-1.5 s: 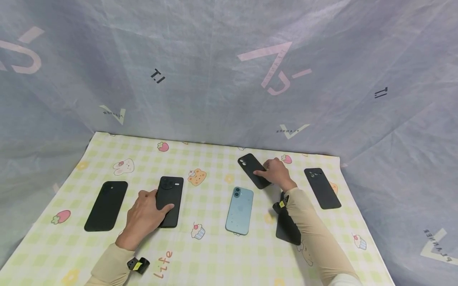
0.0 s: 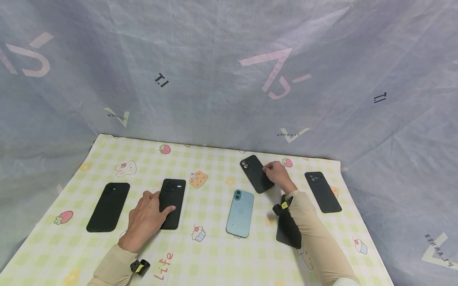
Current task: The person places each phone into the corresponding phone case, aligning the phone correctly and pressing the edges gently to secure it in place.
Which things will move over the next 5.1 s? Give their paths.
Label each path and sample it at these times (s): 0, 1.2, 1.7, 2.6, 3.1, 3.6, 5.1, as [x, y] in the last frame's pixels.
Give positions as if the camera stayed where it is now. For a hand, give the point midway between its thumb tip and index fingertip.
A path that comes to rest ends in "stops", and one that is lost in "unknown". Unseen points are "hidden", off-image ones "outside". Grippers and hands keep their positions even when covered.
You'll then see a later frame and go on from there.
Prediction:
black case with two-lens cutout: [257, 174] [265, 179] [268, 189] [268, 199] stops
left hand: [166, 200] [201, 210] [231, 204] [245, 202] [243, 202] [243, 202] [237, 202]
right hand: [265, 170] [275, 178] [277, 189] [277, 199] [277, 201] [277, 197] [277, 197]

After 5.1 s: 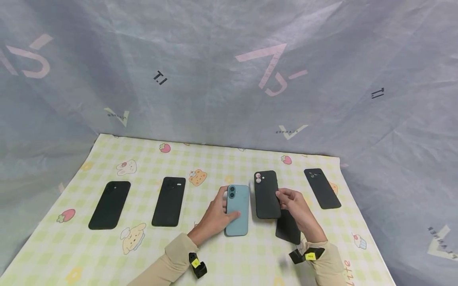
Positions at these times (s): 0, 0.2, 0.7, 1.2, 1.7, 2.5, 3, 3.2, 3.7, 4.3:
light blue phone: [237, 210] [236, 210] [232, 209] [231, 203] [233, 203] [233, 202] [234, 203] [234, 203] [235, 203] [233, 199]
black case with two-lens cutout: [267, 195] [266, 195] [266, 194] [254, 195] [240, 200] [237, 202] [236, 203] [236, 203] [235, 202] [233, 199]
left hand: [237, 199] [235, 199] [228, 194] [222, 181] [223, 180] [221, 181] [223, 182] [222, 182] [230, 189] [226, 188]
right hand: [276, 193] [276, 193] [275, 193] [263, 195] [249, 198] [246, 201] [245, 201] [245, 201] [244, 200] [241, 203]

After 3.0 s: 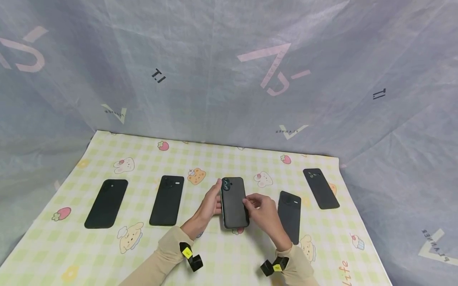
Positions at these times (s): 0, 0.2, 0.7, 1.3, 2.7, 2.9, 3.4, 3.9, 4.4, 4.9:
light blue phone: [233, 203] [233, 203] [234, 203] [232, 199] [234, 203] [234, 207] [232, 217] [232, 215] [231, 204] [231, 204]
black case with two-lens cutout: [235, 203] [235, 202] [234, 202] [232, 199] [234, 203] [234, 207] [232, 217] [232, 215] [231, 204] [231, 204]
left hand: [222, 182] [221, 182] [228, 188] [225, 187] [220, 189] [221, 190] [223, 198] [222, 199] [217, 191] [217, 191]
right hand: [244, 201] [244, 201] [243, 200] [240, 203] [246, 208] [247, 212] [247, 216] [246, 213] [246, 198] [245, 197]

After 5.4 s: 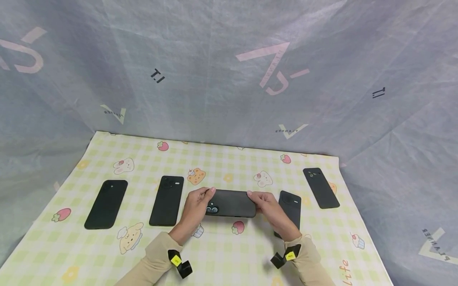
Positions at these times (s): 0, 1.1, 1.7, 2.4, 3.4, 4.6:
right hand: [245, 198] [247, 202] [247, 206] [246, 211] stops

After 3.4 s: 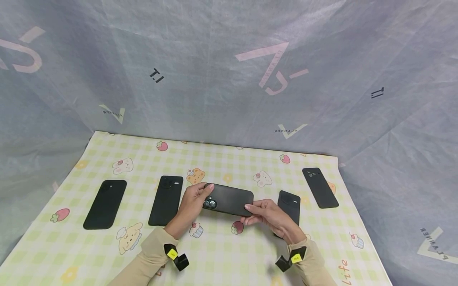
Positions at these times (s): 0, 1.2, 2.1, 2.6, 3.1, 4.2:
light blue phone: [228, 199] [226, 199] [227, 204] [228, 201] [228, 200] [229, 212]
black case with two-lens cutout: [228, 199] [226, 199] [227, 204] [228, 201] [228, 200] [229, 212]
right hand: [246, 211] [246, 211] [243, 207] [244, 206] [243, 206] [247, 227]

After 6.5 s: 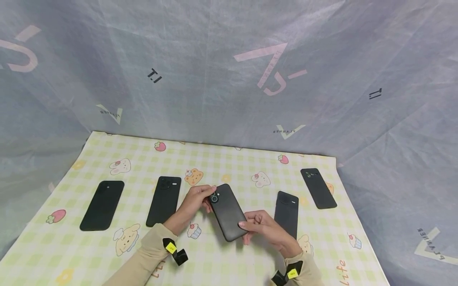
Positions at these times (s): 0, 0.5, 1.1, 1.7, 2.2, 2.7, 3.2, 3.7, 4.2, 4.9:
light blue phone: [228, 212] [229, 204] [229, 200] [231, 198] [230, 198] [231, 199] [229, 201] stops
black case with two-lens cutout: [228, 212] [229, 204] [229, 200] [231, 198] [230, 198] [231, 199] [229, 201] stops
left hand: [218, 193] [221, 196] [226, 199] [226, 196] [226, 195] [227, 195] [224, 196] [224, 198] stops
right hand: [241, 230] [238, 221] [235, 215] [239, 213] [286, 189] [324, 178] [325, 184] [321, 188] [323, 187] [329, 184]

